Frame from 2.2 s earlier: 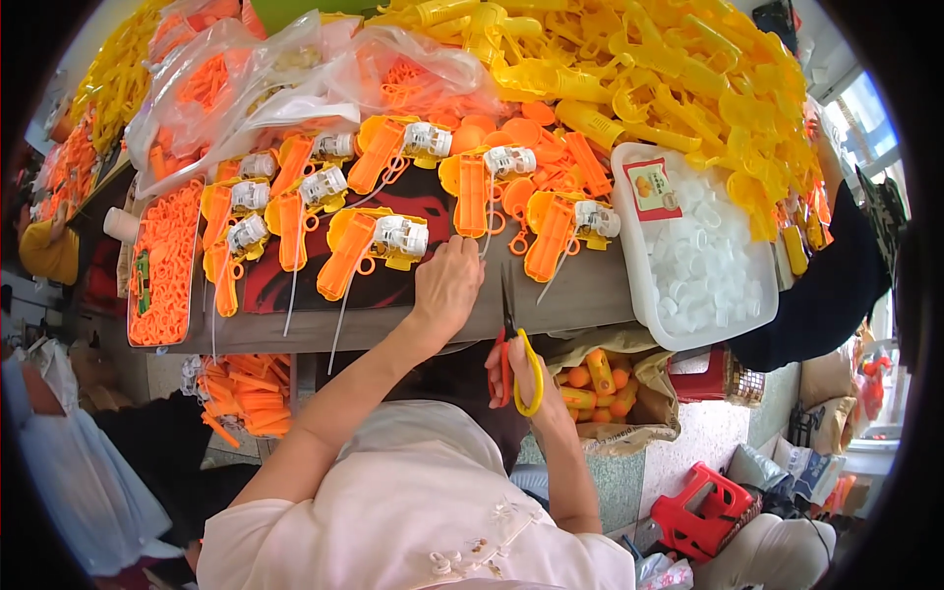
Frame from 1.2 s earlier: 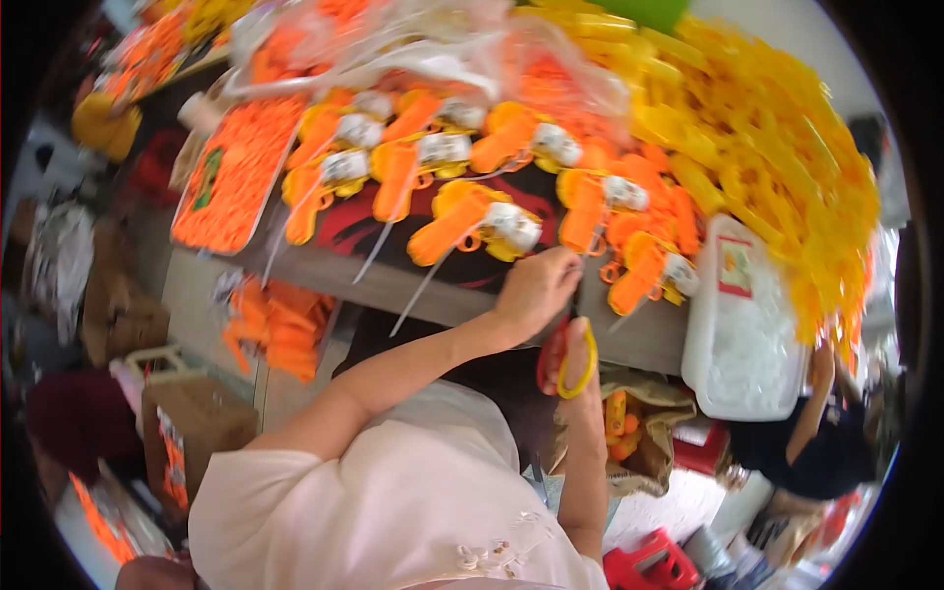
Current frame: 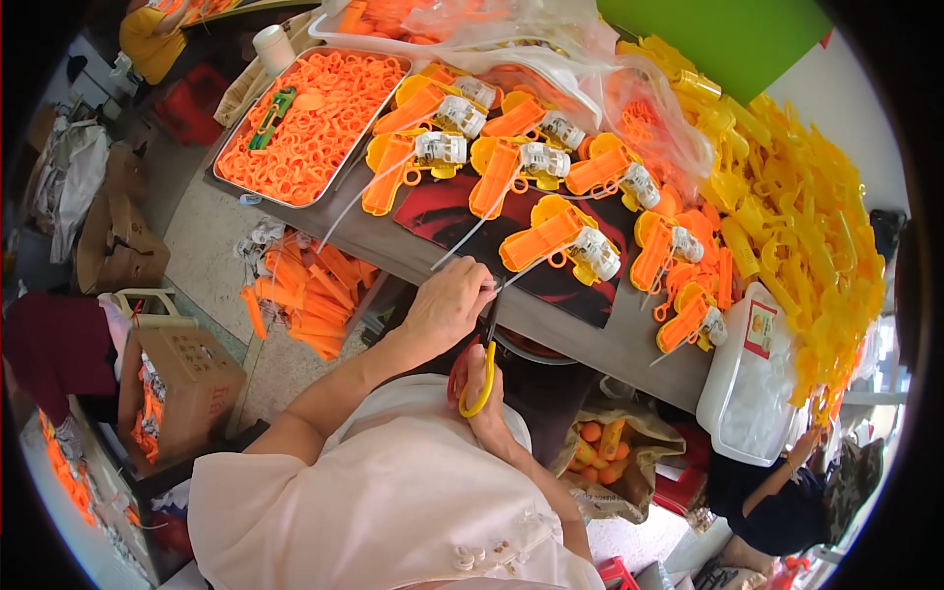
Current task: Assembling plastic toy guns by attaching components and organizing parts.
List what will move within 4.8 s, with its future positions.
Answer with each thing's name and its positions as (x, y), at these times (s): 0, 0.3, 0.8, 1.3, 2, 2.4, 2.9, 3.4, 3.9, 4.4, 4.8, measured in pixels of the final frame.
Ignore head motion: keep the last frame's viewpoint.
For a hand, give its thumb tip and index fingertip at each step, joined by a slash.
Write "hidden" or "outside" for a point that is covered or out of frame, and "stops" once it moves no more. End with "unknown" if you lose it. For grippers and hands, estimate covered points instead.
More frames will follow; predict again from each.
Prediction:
red and yellow handled scissors: (479, 361) (473, 342) (474, 314) (478, 309) (407, 308) (407, 311) (412, 322) (527, 338) (576, 341) (536, 261) (535, 255)
orange and yellow toy gun: (558, 236) (606, 278) stops
orange and yellow toy gun: (406, 159) (406, 159) (406, 159) (406, 159) (406, 161) (412, 162) (401, 176) (433, 162) stops
left hand: (491, 291)/(483, 283) (463, 238)/(453, 228) (474, 246)/(472, 236) (470, 242)/(470, 232) (380, 241)/(371, 236) (385, 241)/(377, 242) (348, 232)/(357, 223) (505, 224)/(496, 206) (549, 200)/(547, 199) (561, 205)/(551, 193) (565, 205)/(548, 197)
right hand: (477, 342)/(456, 373) (477, 324)/(448, 356) (482, 286)/(447, 326) (488, 283)/(458, 325) (398, 292)/(387, 331) (390, 291)/(387, 329) (400, 324)/(410, 351) (524, 325)/(497, 343) (583, 328)/(541, 343) (556, 243)/(504, 260) (554, 232)/(508, 255)

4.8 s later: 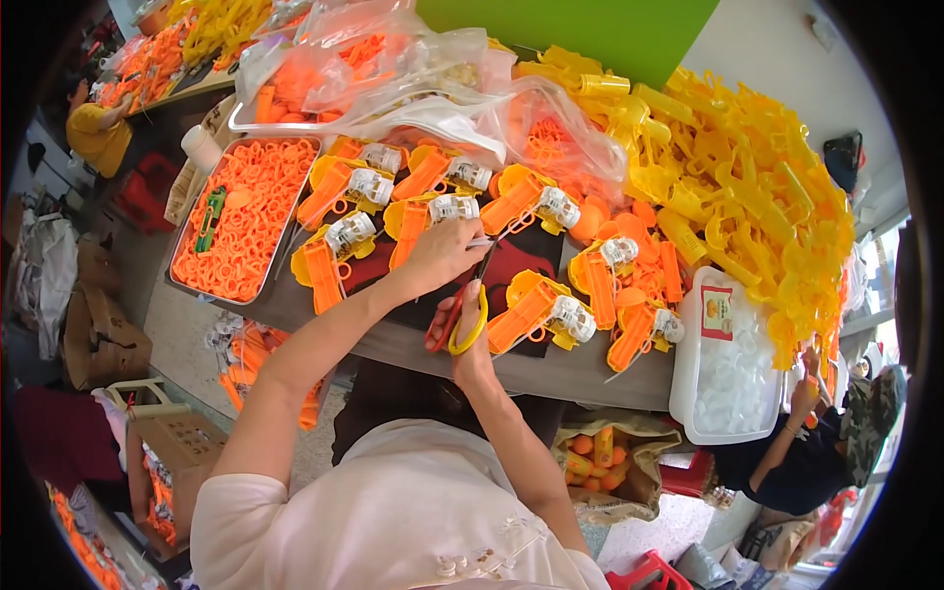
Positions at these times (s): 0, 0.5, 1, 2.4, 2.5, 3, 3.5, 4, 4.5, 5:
red and yellow handled scissors: (466, 302) (480, 321) (493, 342) (407, 296) (419, 309) (474, 332) (387, 340) (395, 354) (355, 359) (365, 352)
orange and yellow toy gun: (419, 220) (426, 221) (450, 276) stops
orange and yellow toy gun: (525, 199) (529, 222) stops
orange and yellow toy gun: (339, 186) (339, 186) (339, 186) (339, 186) (339, 186) (339, 184) (351, 191) (341, 228) stops
left hand: (488, 247)/(472, 242) (428, 214)/(427, 206) (400, 214)/(404, 207) (359, 205)/(357, 204) (320, 213)/(321, 214) (351, 211)/(327, 196) (334, 222)/(321, 213) (323, 290)/(308, 284) (334, 307)/(324, 312) (325, 340)/(315, 337)
right hand: (479, 278)/(443, 306) (485, 300)/(457, 333) (491, 319)/(470, 348) (408, 269)/(395, 312) (414, 287)/(406, 329) (464, 310)/(451, 346) (377, 324)/(376, 364) (387, 338)/(386, 378) (341, 339)/(344, 379) (356, 332)/(360, 375)

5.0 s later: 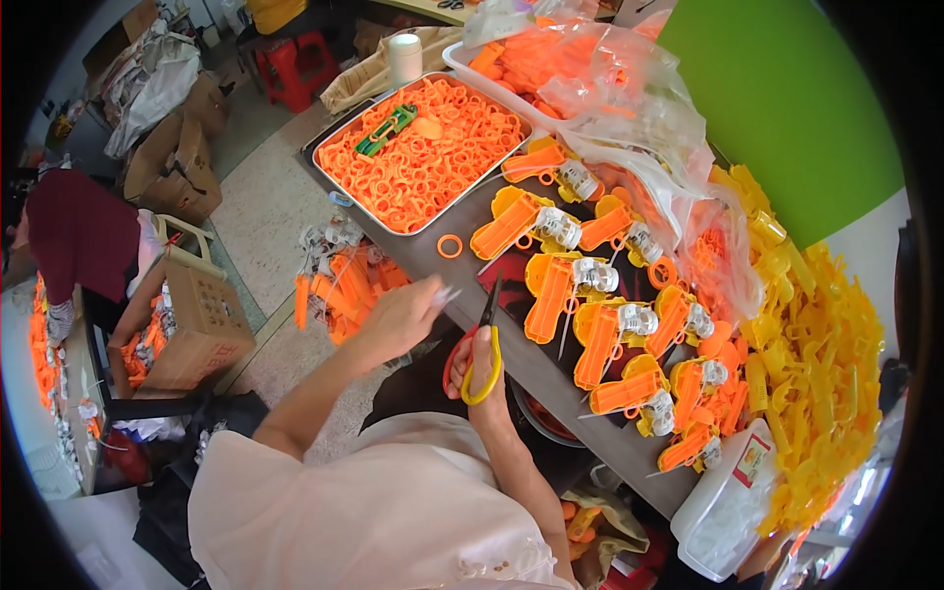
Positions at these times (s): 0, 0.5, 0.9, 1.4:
red and yellow handled scissors: (481, 344) (483, 340) (501, 292) (484, 240)
left hand: (441, 309)/(432, 300) (483, 189)/(489, 179) (488, 186)/(484, 183) (495, 194)/(485, 190)
right hand: (487, 322)/(461, 360) (487, 318)/(465, 361) (509, 268)/(474, 310) (498, 207)/(458, 242)

